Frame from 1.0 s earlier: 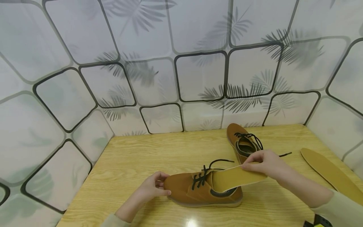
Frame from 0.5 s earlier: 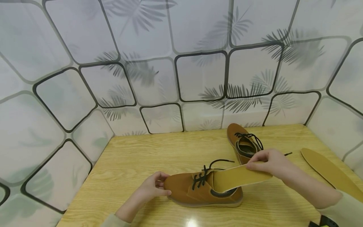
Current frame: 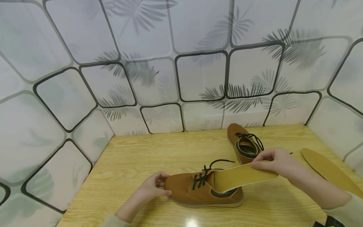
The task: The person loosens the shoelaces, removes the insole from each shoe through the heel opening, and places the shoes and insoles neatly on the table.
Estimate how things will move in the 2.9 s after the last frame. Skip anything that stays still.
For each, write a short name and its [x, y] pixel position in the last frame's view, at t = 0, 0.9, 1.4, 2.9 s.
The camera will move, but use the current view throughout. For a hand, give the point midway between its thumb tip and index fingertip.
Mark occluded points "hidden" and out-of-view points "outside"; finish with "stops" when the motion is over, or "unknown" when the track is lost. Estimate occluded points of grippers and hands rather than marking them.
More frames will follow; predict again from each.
tan insole: [238, 177] [245, 175] [250, 174] [269, 173]
right hand: [250, 164] [258, 162] [265, 161] [286, 159]

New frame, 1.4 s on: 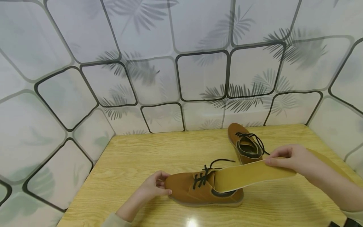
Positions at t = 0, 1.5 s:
tan insole: [251, 174] [270, 173]
right hand: [265, 161] [286, 159]

